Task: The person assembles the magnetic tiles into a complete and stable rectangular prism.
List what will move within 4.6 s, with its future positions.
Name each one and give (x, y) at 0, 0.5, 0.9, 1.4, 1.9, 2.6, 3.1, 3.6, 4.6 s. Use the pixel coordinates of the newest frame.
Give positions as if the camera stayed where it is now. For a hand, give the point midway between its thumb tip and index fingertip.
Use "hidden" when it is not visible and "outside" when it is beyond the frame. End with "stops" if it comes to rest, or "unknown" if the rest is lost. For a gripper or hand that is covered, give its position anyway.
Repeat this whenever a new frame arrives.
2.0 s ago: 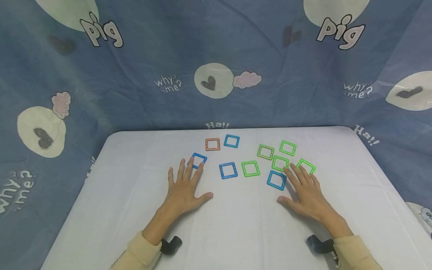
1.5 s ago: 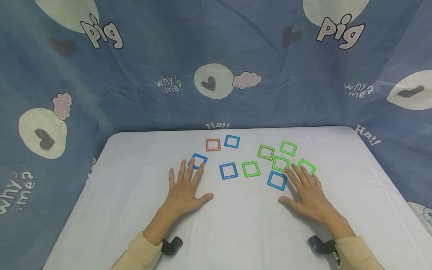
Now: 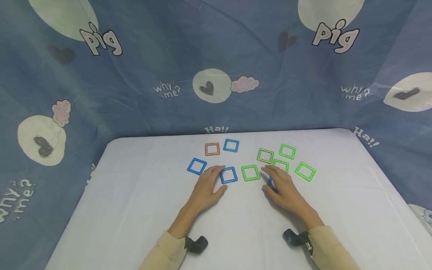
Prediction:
green square magnetic tile: (250, 173) (250, 173) (250, 173) (250, 173) (250, 175) (247, 185) (249, 178) (251, 176) (251, 174)
right hand: (256, 176) (245, 175) (243, 174) (241, 173) (240, 175) (239, 186) (241, 179) (243, 176) (242, 175)

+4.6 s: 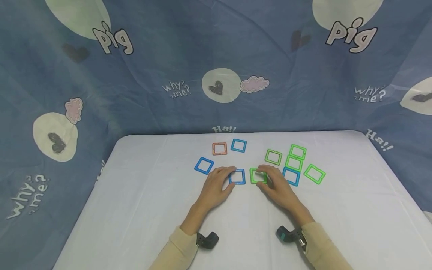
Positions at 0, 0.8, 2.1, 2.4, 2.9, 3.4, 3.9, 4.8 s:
left hand: (229, 175) (231, 175) (233, 177) (233, 176) (229, 173) (218, 164) (207, 160) (204, 161)

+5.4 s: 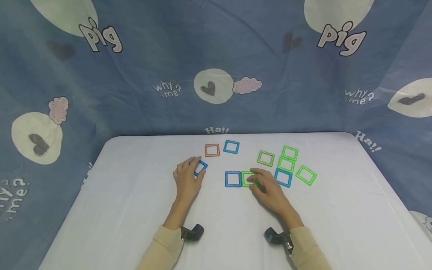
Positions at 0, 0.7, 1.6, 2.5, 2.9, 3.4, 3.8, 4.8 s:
blue square magnetic tile: (198, 167) (195, 163) (200, 162) (208, 162) (211, 163) (215, 167) (218, 169) (220, 170)
left hand: (197, 163) (194, 157) (200, 159) (206, 164) (208, 167) (212, 170) (215, 172) (217, 174)

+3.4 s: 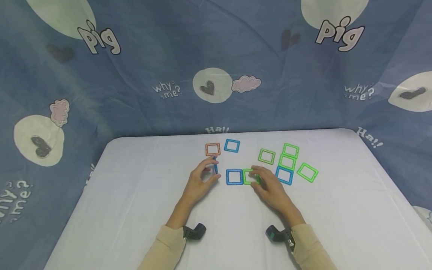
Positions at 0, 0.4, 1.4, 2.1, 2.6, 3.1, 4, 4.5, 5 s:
blue square magnetic tile: (215, 166) (219, 168) (220, 169) (220, 170) (220, 171) (222, 172) (223, 174) stops
left hand: (213, 169) (216, 171) (217, 173) (217, 174) (218, 176) (219, 176) stops

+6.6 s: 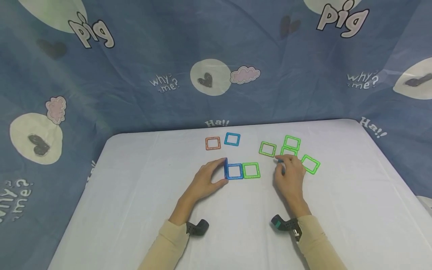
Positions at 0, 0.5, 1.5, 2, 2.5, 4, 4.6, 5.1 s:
light blue square magnetic tile: (284, 167) (284, 167) (282, 167) (277, 164) (278, 164) (278, 163) (273, 162) (270, 161)
right hand: (270, 161) (270, 164) (269, 165) (271, 171) (271, 170) (275, 162) (273, 159) (269, 158)

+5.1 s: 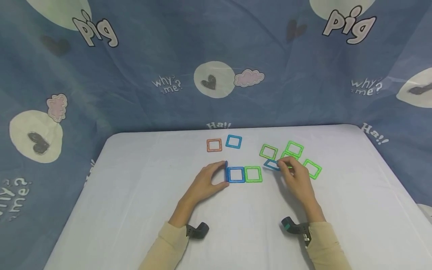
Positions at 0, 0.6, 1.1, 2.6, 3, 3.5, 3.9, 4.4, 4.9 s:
light blue square magnetic tile: (272, 165) (264, 161) (256, 160) (241, 160) (239, 162) (237, 163) stops
right hand: (272, 162) (263, 157) (255, 156) (238, 157) (235, 158) (233, 158) stops

